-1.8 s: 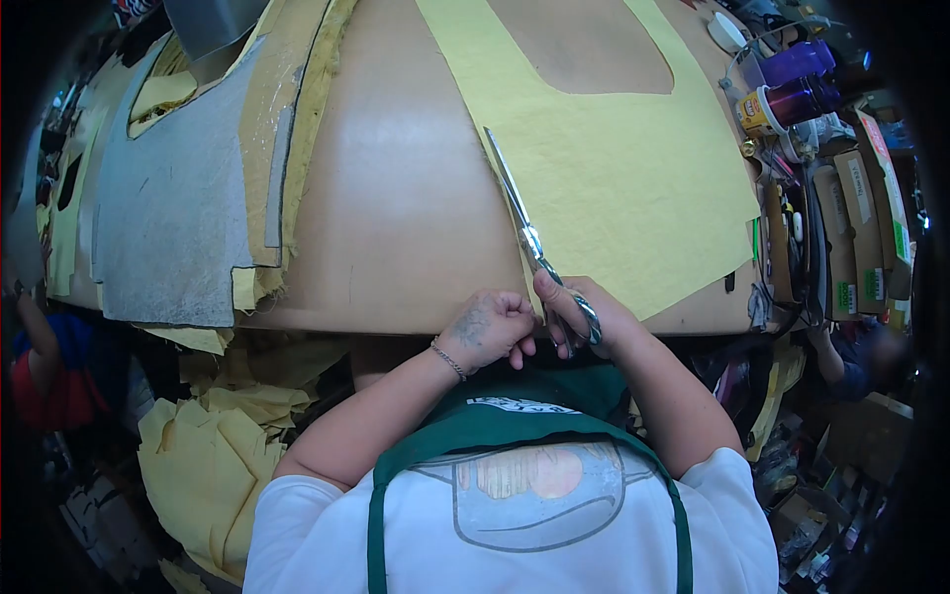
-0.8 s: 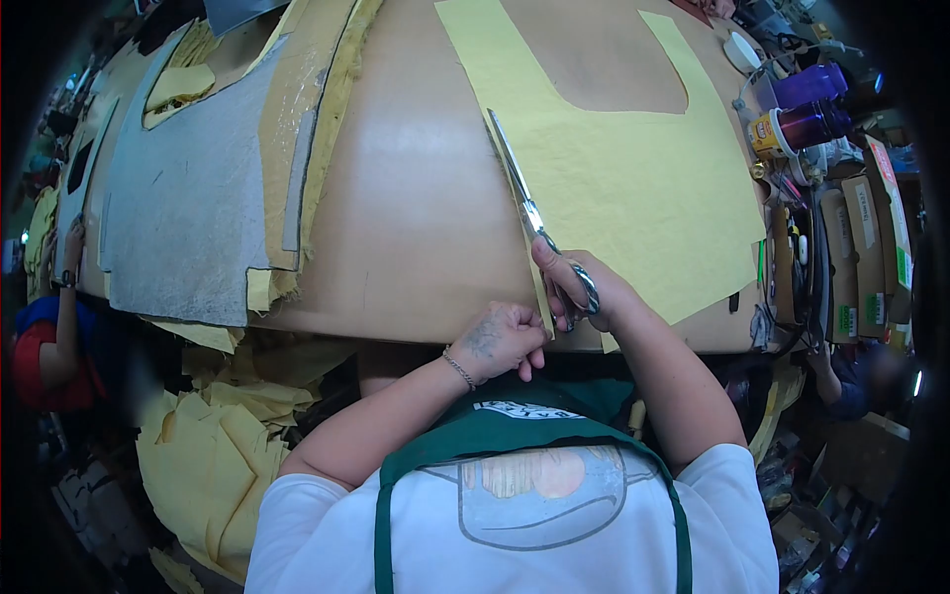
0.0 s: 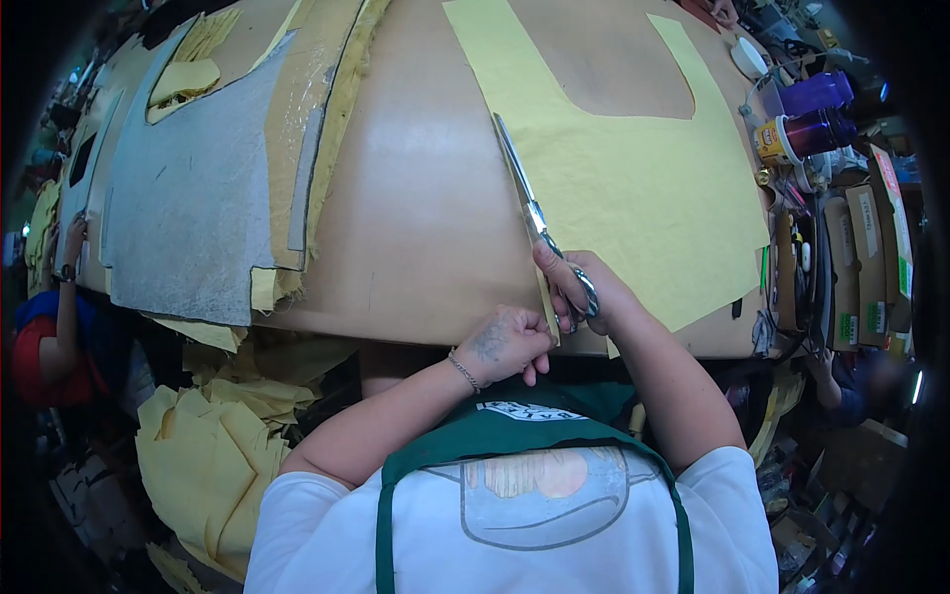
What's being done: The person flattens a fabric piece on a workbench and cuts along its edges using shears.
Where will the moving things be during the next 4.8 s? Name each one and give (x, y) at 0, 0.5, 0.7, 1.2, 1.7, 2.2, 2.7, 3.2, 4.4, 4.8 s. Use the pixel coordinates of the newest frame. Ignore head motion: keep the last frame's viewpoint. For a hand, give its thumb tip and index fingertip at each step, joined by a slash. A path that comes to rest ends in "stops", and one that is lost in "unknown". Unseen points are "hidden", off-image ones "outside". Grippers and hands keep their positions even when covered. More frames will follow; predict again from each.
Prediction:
large metal shears: (536, 218) (527, 189) (528, 190) (524, 178) (520, 169) (685, 232) (742, 334) (732, 355) (687, 386) (722, 369)
yellow U-shaped fabric piece: (635, 200) (633, 203) (633, 203) (633, 203) (633, 203) (633, 203) (633, 203) (624, 207) (567, 226) (552, 255)
long thin yellow fabric strip: (543, 290) (539, 276) (539, 276) (537, 272) (539, 281) (346, 400) hidden hidden hidden hidden
left hand: (556, 338)/(551, 348) (556, 340)/(548, 351) (556, 340)/(548, 351) (555, 340)/(548, 351) (549, 359)/(540, 369) (349, 423)/(335, 419) (490, 370)/(487, 355) (488, 267)/(492, 261) (588, 361)/(617, 318) (452, 367)/(479, 332)
right hand: (533, 243)/(552, 295) (525, 213)/(550, 269) (523, 219)/(548, 269) (521, 200)/(546, 259) (509, 189)/(537, 241) (667, 279)/(660, 296) (714, 366)/(703, 370) (711, 384)/(697, 392) (674, 424)/(657, 424) (694, 401)/(699, 409)

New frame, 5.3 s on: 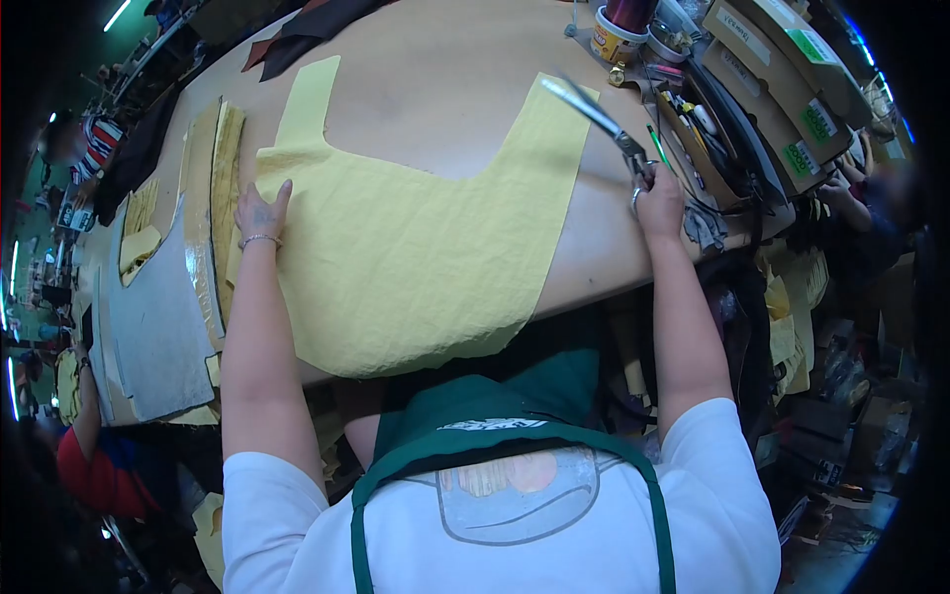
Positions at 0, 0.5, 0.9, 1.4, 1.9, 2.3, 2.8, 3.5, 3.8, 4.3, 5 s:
large metal shears: (626, 144) (667, 120) (603, 92) (581, 94) (622, 213) (616, 379) (588, 341) (580, 318) (581, 327) (582, 332) (579, 305)
yellow U-shaped fabric piece: (408, 260) (403, 262) (373, 226) (350, 211) (309, 202) (318, 194) (318, 195) (317, 197) (316, 198) (315, 199) (325, 200)
left hand: (291, 188)/(249, 185) (283, 143)/(273, 123) (260, 186)/(231, 189) (312, 272)/(310, 251) (263, 217)/(265, 200) (519, 277)/(519, 237) (526, 263)/(527, 233) unknown
right hand: (641, 182)/(648, 174) (680, 165)/(687, 157) (616, 130)/(631, 124) (616, 129)/(616, 121) (610, 266)/(630, 272) (617, 424)/(618, 436) (585, 386)/(585, 406) (571, 360)/(577, 384) (571, 367)/(581, 394) (574, 366)/(583, 400) (571, 340)/(576, 377)

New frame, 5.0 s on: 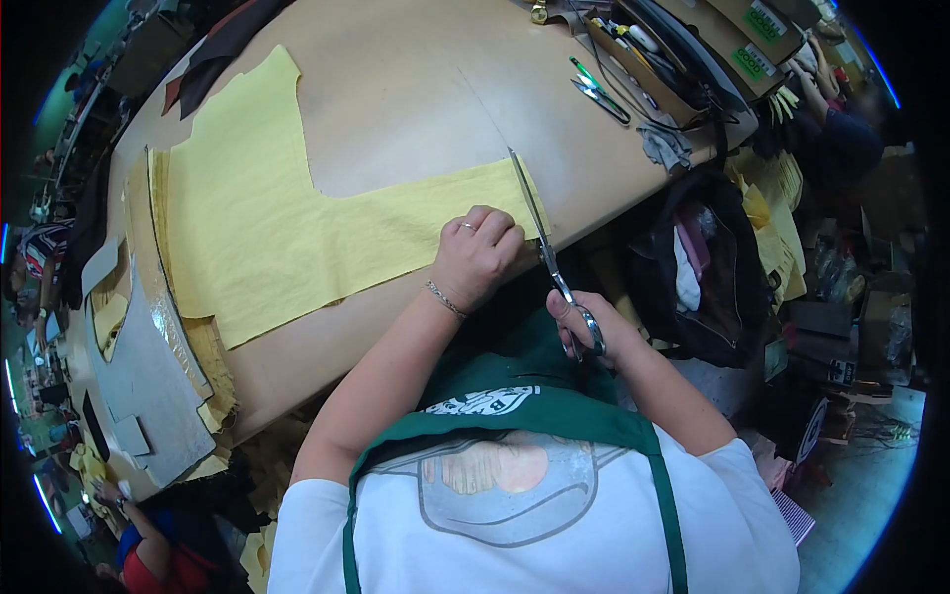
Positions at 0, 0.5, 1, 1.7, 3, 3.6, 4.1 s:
large metal shears: (548, 255) (552, 272) (545, 250) (543, 101) (527, 201) (500, 351) (497, 356)
yellow U-shaped fabric piece: (264, 215) (265, 216) (262, 217) (260, 212) (266, 155) (256, 175) (263, 173)
left hand: (510, 247)/(513, 239) (513, 248)/(514, 236) (511, 251)/(516, 238) (281, 178)/(253, 178) (376, 364)/(350, 326) (373, 363)/(362, 338) (353, 318)/(343, 310)
right hand: (547, 295)/(563, 330) (540, 313)/(567, 345) (533, 280)/(555, 317) (549, 154)/(582, 145) (531, 265)/(570, 220) (511, 402)/(539, 400) (517, 407)/(542, 406)

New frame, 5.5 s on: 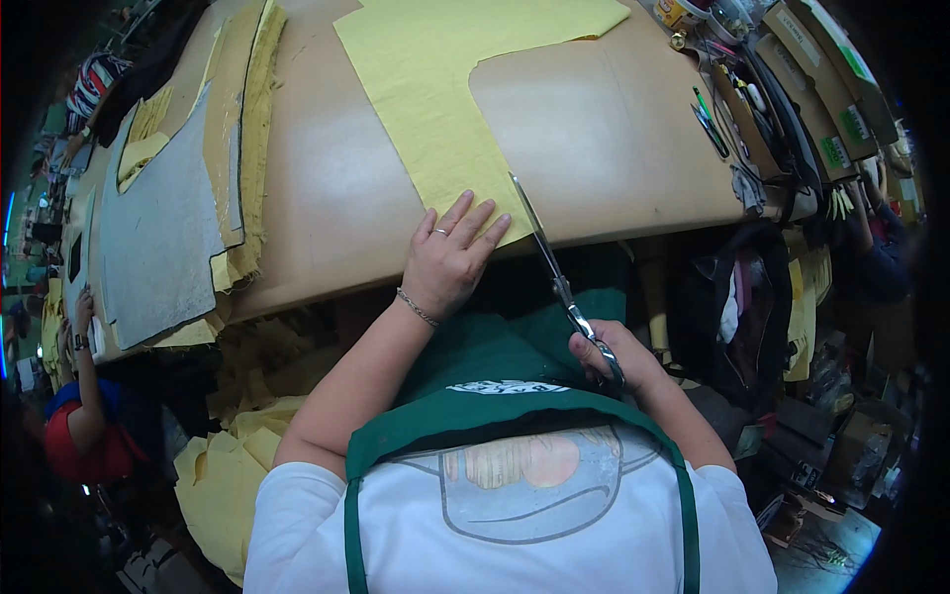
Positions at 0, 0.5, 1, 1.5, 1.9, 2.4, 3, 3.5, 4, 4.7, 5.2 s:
large metal shears: (563, 288) (568, 303) (555, 270) (560, 283) (562, 287) (558, 268) (561, 266) (551, 251) (557, 257) (553, 244) (560, 250)
yellow U-shaped fabric piece: (445, 52) (446, 53) (449, 60) (452, 62) (451, 64) (462, 75) (465, 76) (466, 83) (469, 86) (474, 102) (481, 101)
left hand: (480, 247)/(506, 219) (479, 248)/(505, 219) (489, 262)/(517, 235) (493, 271)/(518, 243) (494, 275)/(520, 248) (504, 300)/(533, 273) (504, 306)/(536, 279) (505, 317)/(538, 292) (509, 324)/(541, 298) (524, 351)/(554, 319) (524, 346)/(548, 314)
right hand: (568, 339)/(580, 360) (563, 350)/(589, 372) (562, 320)/(582, 348) (560, 331)/(579, 357) (560, 331)/(581, 359) (560, 313)/(577, 344) (561, 312)/(580, 339) (550, 289)/(574, 323) (554, 297)/(576, 329) (556, 282)/(565, 317) (567, 294)/(584, 323)

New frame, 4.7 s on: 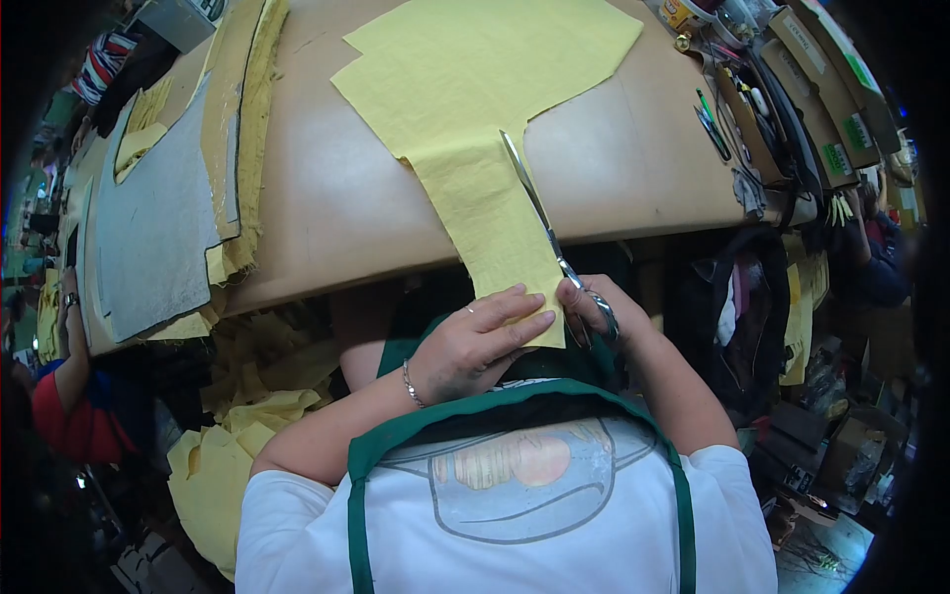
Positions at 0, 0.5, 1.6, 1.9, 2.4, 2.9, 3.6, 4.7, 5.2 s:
large metal shears: (554, 242) (561, 248) (558, 243) (565, 257) (579, 284) (588, 287) (574, 260) (626, 301) (639, 296)
yellow U-shaped fabric piece: (478, 97) (486, 95) (491, 99) (497, 106) (508, 120) (522, 127) (526, 123) (615, 164) (620, 166)
left hand: (523, 350)/(555, 319) (523, 345)/(549, 313) (520, 354)/(553, 320) (524, 362)/(561, 329) (542, 380)/(584, 347) (574, 389)/(615, 358) (563, 396)/(606, 366) (602, 406)/(646, 368) (607, 397)/(647, 363)
right hand: (556, 281)/(564, 316) (567, 294)/(583, 323) (575, 284)/(589, 317) (571, 305)/(588, 330) (570, 332)/(590, 352) (577, 349)/(589, 363) (571, 302)/(578, 329) (617, 345)/(618, 368) (642, 343)/(630, 365)

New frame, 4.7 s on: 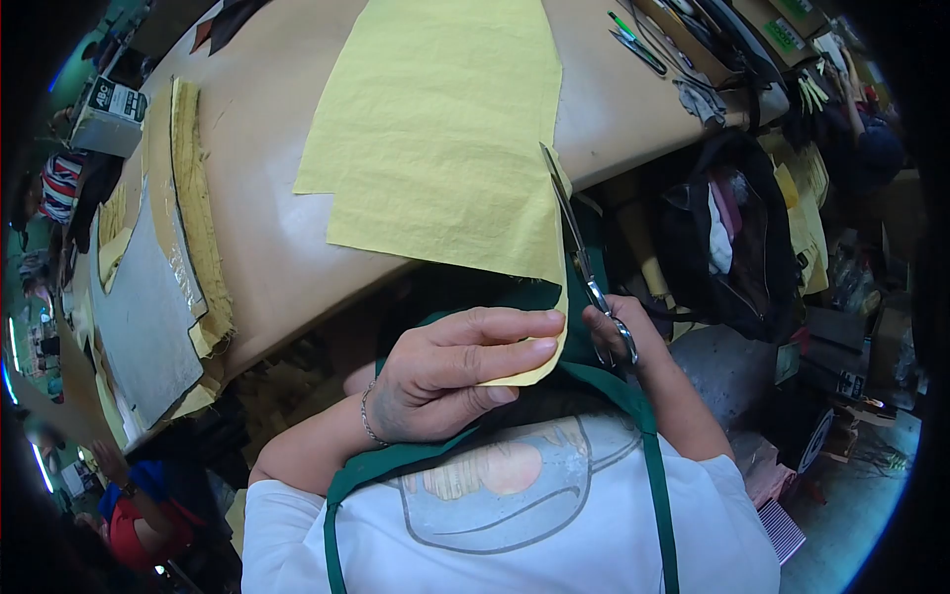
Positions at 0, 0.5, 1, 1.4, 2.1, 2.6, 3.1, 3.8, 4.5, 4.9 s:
large metal shears: (582, 260) (593, 251) (588, 241) (598, 252) (592, 261) (583, 257) (518, 257) (502, 238) (538, 219) (543, 225)
yellow U-shaped fabric piece: (442, 134) (452, 133) (454, 135) (468, 139) (463, 138) (433, 129) (305, 182) (325, 165) (364, 142) (369, 146)
left hand: (517, 401)/(555, 350) (519, 391)/(557, 343) (519, 397)/(557, 348) (497, 382)/(535, 336) (354, 128)/(353, 105) (322, 163)/(297, 138) (435, 254)/(395, 211) (466, 226)/(454, 218) (512, 219)/(499, 205) (513, 224)/(500, 214)
right hand: (580, 311)/(597, 334) (605, 303)/(609, 328) (600, 285)/(606, 312) (597, 298)/(608, 320) (576, 302)/(586, 331) (566, 302)/(589, 327) (521, 314)/(562, 326) (518, 281)/(550, 311) (551, 264)/(576, 291) (554, 278)/(583, 299)

